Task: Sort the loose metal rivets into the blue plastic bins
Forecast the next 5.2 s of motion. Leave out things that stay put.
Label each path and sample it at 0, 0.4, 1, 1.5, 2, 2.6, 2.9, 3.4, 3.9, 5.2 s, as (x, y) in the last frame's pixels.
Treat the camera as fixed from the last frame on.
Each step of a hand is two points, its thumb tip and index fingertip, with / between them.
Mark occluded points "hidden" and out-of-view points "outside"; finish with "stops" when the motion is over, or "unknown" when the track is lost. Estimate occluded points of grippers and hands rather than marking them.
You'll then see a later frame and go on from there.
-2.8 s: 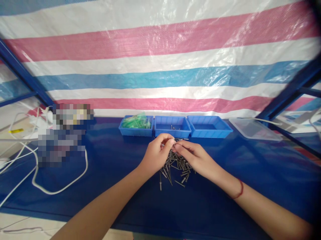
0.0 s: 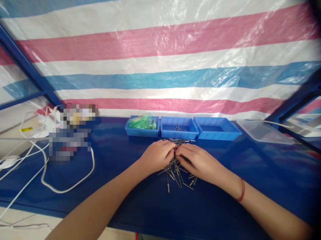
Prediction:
metal rivet: hidden (179, 148) (178, 146) (182, 124) hidden hidden hidden hidden hidden hidden
left hand: (174, 151)/(178, 152) (180, 153)/(179, 157) (181, 151)/(178, 155) (174, 144)/(175, 140) (182, 163)/(180, 160) (176, 150)/(178, 151) (178, 145)/(180, 144) (182, 150)/(182, 151) (176, 144)/(177, 140) (185, 166)/(180, 164)
right hand: (179, 157)/(177, 161) (181, 148)/(179, 149) (181, 148)/(178, 148) (185, 128)/(182, 128) (189, 141)/(185, 137) (181, 148)/(178, 147) (182, 146)/(180, 146) (182, 146)/(182, 147) (183, 140)/(180, 141) (186, 147)/(182, 146)

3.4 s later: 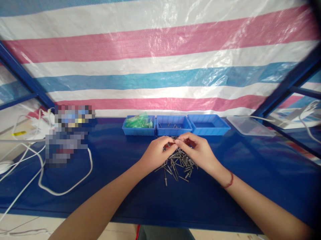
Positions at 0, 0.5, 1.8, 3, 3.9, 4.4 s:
left hand: (177, 146)/(177, 147) (172, 141)/(172, 137) (180, 161)/(176, 160) (174, 159)/(173, 160) (178, 145)/(179, 145) (179, 145)/(180, 146)

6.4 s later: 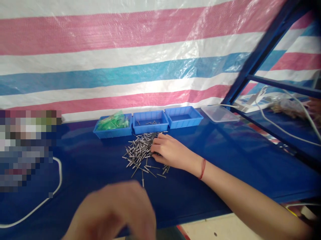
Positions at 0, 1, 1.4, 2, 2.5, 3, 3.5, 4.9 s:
metal rivet: hidden (149, 139) (149, 140) (148, 141) (143, 120) hidden hidden hidden
metal rivet: hidden hidden hidden hidden hidden hidden (151, 146) (151, 123)
right hand: (153, 155)/(157, 156) (149, 142)/(150, 144) (150, 143)/(150, 143) (151, 144)/(146, 142) (147, 121)/(147, 122) (154, 136)/(155, 141) (153, 148)/(154, 154) (155, 122)/(158, 120)

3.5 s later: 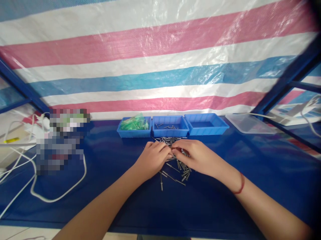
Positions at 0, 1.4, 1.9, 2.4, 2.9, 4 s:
metal rivet: (172, 149) (172, 127) hidden hidden hidden hidden
left hand: (172, 156)/(170, 156) (164, 148)/(168, 146) (175, 159)/(174, 159) (173, 154)/(171, 155) (167, 146)/(168, 147) (174, 163)/(175, 154)
right hand: (175, 152)/(175, 158) (177, 126)/(180, 124) (177, 138)/(173, 133) (175, 141)/(174, 143) (170, 145)/(170, 147) (176, 131)/(176, 127)

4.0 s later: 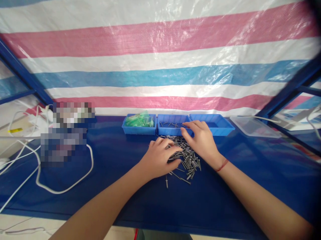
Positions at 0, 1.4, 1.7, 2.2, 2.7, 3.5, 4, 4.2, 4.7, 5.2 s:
left hand: (180, 161)/(181, 152) (177, 147)/(177, 150) (174, 145)/(174, 145) (185, 167)/(184, 159) (183, 163)/(179, 163) (173, 145)/(175, 142) (175, 143)/(174, 142) (175, 143)/(174, 141) (173, 143)/(173, 141) (184, 169)/(183, 161)
right hand: (183, 129)/(182, 125) (178, 143)/(176, 145) (179, 144)/(176, 145) (187, 127)/(188, 124) (182, 138)/(179, 137) (176, 146)/(172, 149) (177, 146)/(175, 153) (176, 145)/(175, 152) (181, 138)/(181, 143) (182, 132)/(182, 126)

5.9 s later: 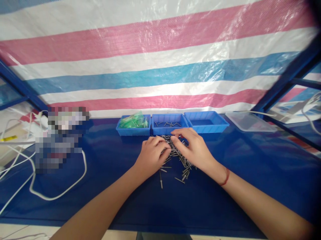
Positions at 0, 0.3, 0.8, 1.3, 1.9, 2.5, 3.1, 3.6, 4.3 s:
left hand: (170, 150)/(170, 151) (165, 142)/(166, 144) (169, 147)/(170, 147) (164, 141)/(164, 142) (161, 144)/(164, 144) (160, 145)/(164, 145) (163, 148)/(166, 149) (165, 150)/(168, 150) (165, 150)/(167, 151)
right hand: (173, 139)/(171, 138) (171, 141)/(169, 143) (171, 142)/(169, 143) (168, 142)/(166, 143) (173, 131)/(172, 130) (167, 162)/(166, 164) (169, 161)/(167, 165) (169, 161)/(169, 165) (171, 156)/(170, 160)

